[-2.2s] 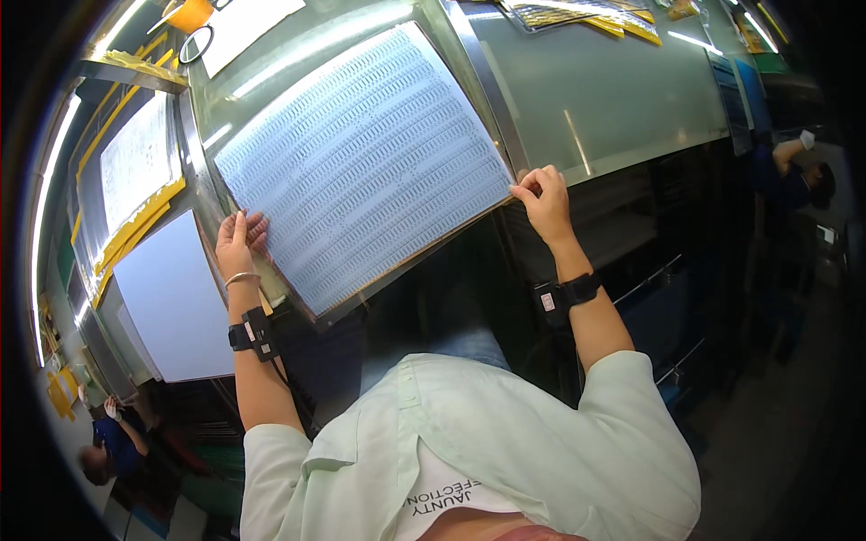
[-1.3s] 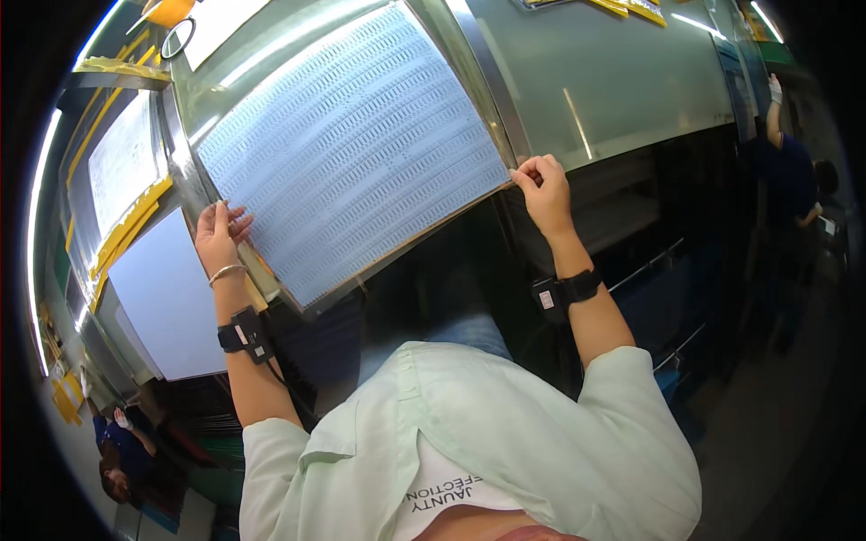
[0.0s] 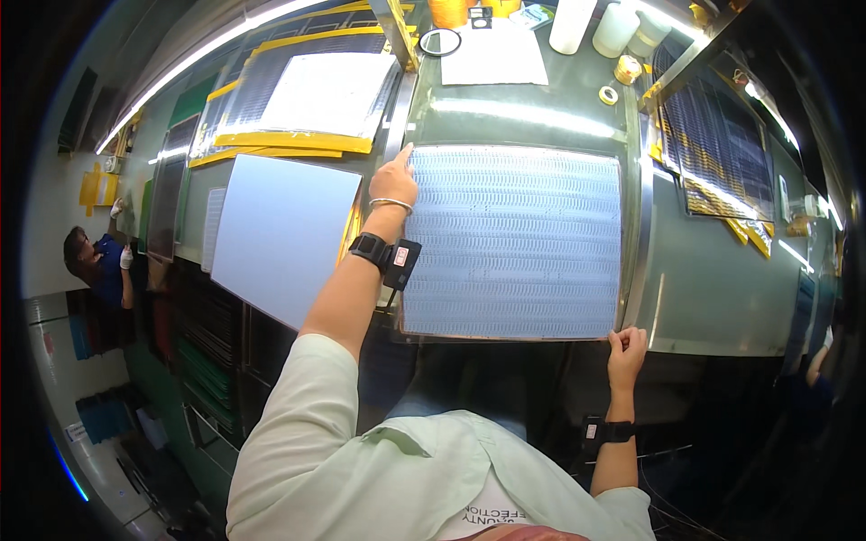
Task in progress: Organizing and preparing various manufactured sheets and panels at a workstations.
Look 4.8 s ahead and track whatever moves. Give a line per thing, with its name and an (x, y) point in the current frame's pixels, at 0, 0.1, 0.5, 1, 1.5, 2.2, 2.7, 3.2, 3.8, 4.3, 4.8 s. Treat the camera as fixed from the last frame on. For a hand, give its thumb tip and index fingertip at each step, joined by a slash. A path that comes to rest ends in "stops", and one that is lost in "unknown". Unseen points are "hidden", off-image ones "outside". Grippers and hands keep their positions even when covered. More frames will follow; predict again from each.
large pale blue copper-edged panel: (514, 243) (514, 243) (514, 243) (514, 243) (514, 243) (504, 230) (493, 227) (569, 233) (538, 263) stops
wave-patterned transparent film: (514, 243) (514, 242) (510, 237) (510, 237) (510, 237) (503, 230) (496, 228) hidden hidden hidden hidden
dark teal circuit panel: hidden hidden (792, 112) (792, 112) (792, 112) (792, 112) (792, 112) (792, 112) (792, 112) (793, 141) (789, 124)
left hand: (410, 168)/(406, 145) (411, 168)/(411, 145) (414, 168)/(405, 145) (414, 173)/(402, 149) (405, 254)/(383, 230) (391, 306)/(397, 314) (348, 281)/(354, 284) (339, 190)/(342, 200) (300, 300)/(316, 308) unknown
right hand: (614, 334)/(622, 342) (614, 334)/(622, 342) (603, 281)/(620, 252) (594, 181)/(611, 159) (585, 356)/(611, 327) (595, 340)/(606, 309) (611, 321)/(610, 314) (686, 171)/(677, 185) (740, 201)/(720, 200) (773, 180)/(770, 180) (734, 133)/(751, 122)

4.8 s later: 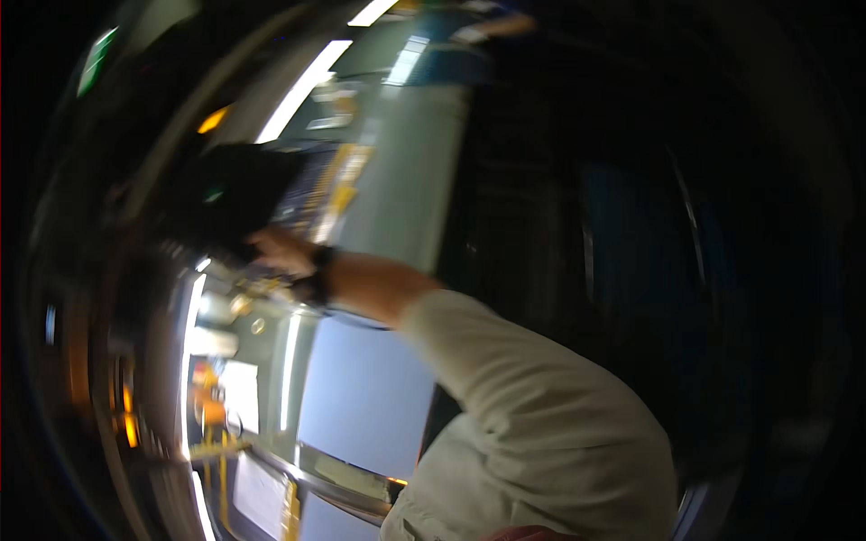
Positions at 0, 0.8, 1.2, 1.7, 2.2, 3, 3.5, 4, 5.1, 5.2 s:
large pale blue copper-edged panel: (332, 522) hidden hidden hidden hidden hidden hidden (341, 540) outside outside
dark teal circuit panel: (246, 189) (259, 190) (289, 161) (301, 145) (379, 88) (460, 110) (455, 87) stops
right hand: (254, 272)/(247, 248) (277, 215)/(270, 214) (281, 226)/(276, 218) (328, 186)/(320, 177) (416, 128)/(412, 124) (482, 152)/(479, 159) (490, 137)/(496, 135) (451, 169)/(448, 167) outside outside

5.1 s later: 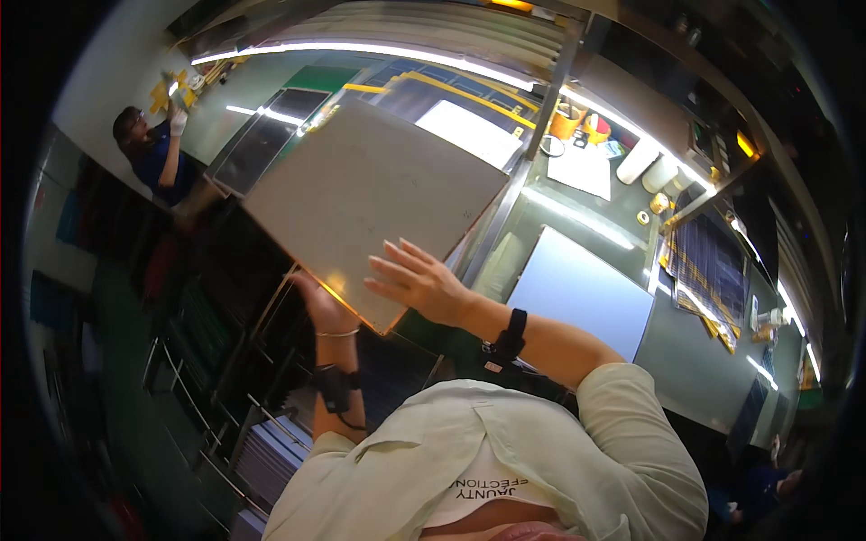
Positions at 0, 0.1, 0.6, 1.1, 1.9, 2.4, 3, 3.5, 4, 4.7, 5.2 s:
large pale blue copper-edged panel: (372, 210) (378, 235) (384, 254) (374, 245) (388, 230) stops
clear film with faint markings: hidden (377, 235) (383, 254) (394, 212) (546, 338) (572, 330) (567, 324) (567, 316) stops
left hand: (298, 275)/(333, 247) (333, 280)/(354, 267) (343, 308)/(367, 295) (350, 293)/(359, 291) (425, 321)/(437, 319) (486, 339)/(480, 340) (471, 337)/(468, 333) (471, 339)/(464, 338) (469, 338)/(461, 340) (467, 341)/(460, 322) (530, 249)/(526, 224)
right hand: (401, 295)/(372, 278) (400, 321)/(381, 298) (408, 345)/(403, 336) (400, 144)/(393, 142) (588, 383)/(592, 372) (601, 409)/(601, 411) (599, 405)/(601, 411) (607, 401)/(609, 408) (607, 401)/(609, 407) (633, 298)/(645, 287) (631, 297)/(644, 283)

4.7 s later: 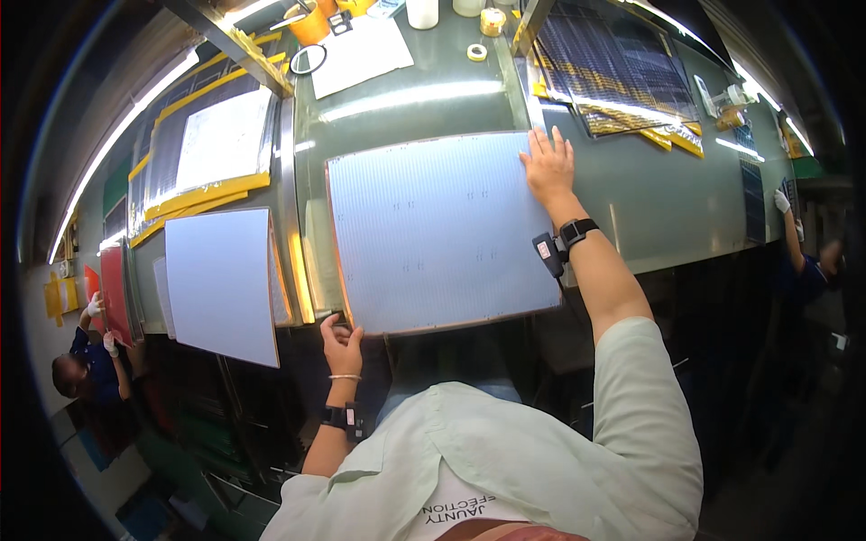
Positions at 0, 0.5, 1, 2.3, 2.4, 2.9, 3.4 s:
large pale blue copper-edged panel: (221, 284) (221, 284) (221, 284) (233, 276) (239, 259) (203, 389) (300, 423)
left hand: (358, 330)/(338, 317) (351, 190)/(330, 168) (351, 181)/(324, 160) (246, 342)/(264, 337) (247, 331)/(264, 329) (235, 448)/(237, 440) (316, 436)/(324, 436)
right hand: (525, 158)/(535, 135) (521, 159)/(529, 132) (532, 254)/(548, 221) unknown

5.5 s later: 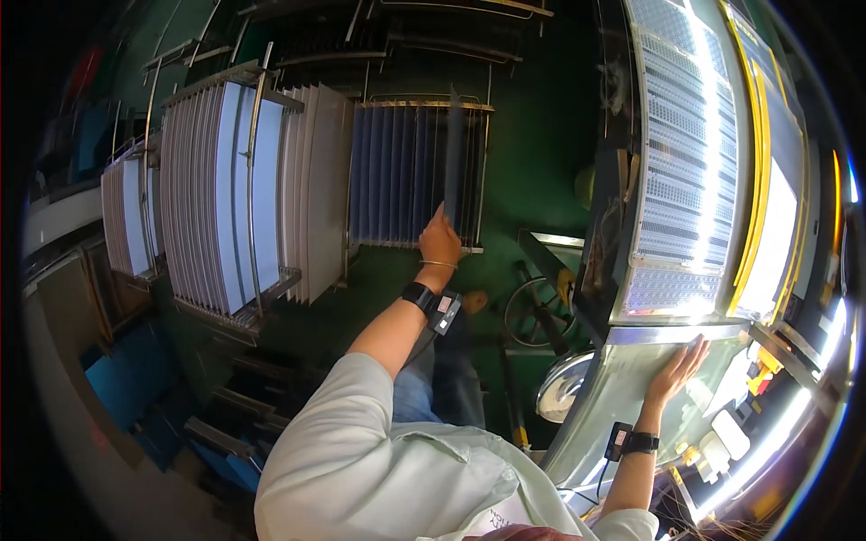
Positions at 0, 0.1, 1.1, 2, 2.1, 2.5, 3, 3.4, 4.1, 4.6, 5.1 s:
small plain pale blue panel: hidden hidden hidden hidden hidden (144, 200) (140, 196) (50, 223) (598, 314) (610, 456) (651, 465)
left hand: (446, 218)/(441, 204) (446, 218)/(441, 204) (529, 198)/(521, 190) (201, 245)/(196, 245) (177, 255)/(172, 256) (136, 234)/(135, 238) (135, 227)/(134, 231) (48, 268)/(48, 267) (380, 116)/(354, 146) (676, 423)/(675, 413) (652, 277)/(635, 270)
right hand: (685, 350)/(702, 337) (685, 350)/(702, 337) (645, 288)/(687, 268) (627, 241)/(662, 219) (635, 241)/(666, 220) (658, 380)/(677, 365) (596, 378)/(616, 359) (526, 336)/(536, 320) (552, 447)/(568, 398) (545, 464)/(530, 457) (600, 484)/(623, 470)

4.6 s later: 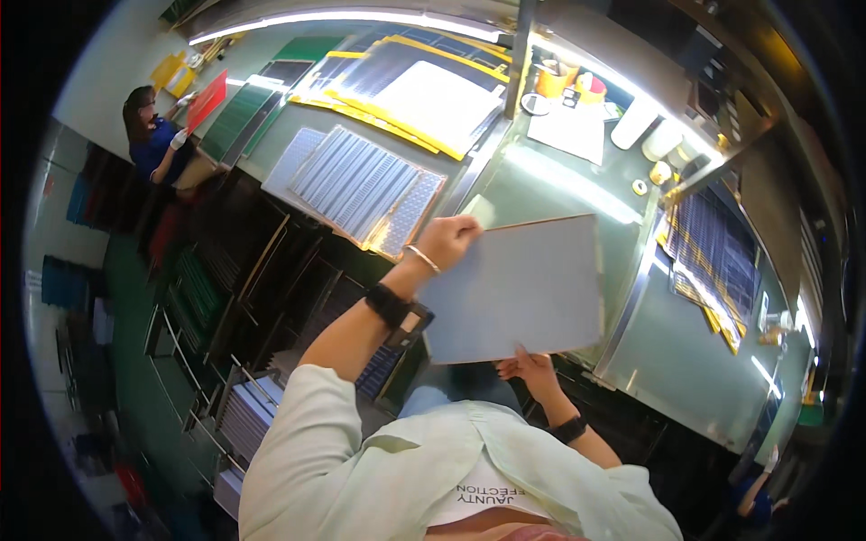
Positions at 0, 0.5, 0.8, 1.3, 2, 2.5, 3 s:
small plain pale blue panel: (514, 288) (510, 254) (484, 257) stops
small panel with striped film: (355, 183) (355, 183) (355, 183) (335, 180) (306, 147) (341, 195) (335, 200)
left hand: (474, 229)/(473, 228) (397, 231)/(398, 239) (359, 238)/(364, 260) (346, 240)/(362, 254) (305, 224)/(326, 225) (338, 232)/(356, 226) (320, 237)/(343, 227)
right hand: (521, 347)/(511, 357) (541, 303)/(523, 279) (478, 319)/(474, 294) (370, 262)/(369, 220) (366, 190)/(362, 180) (367, 288)/(365, 263) (361, 267)/(364, 260)

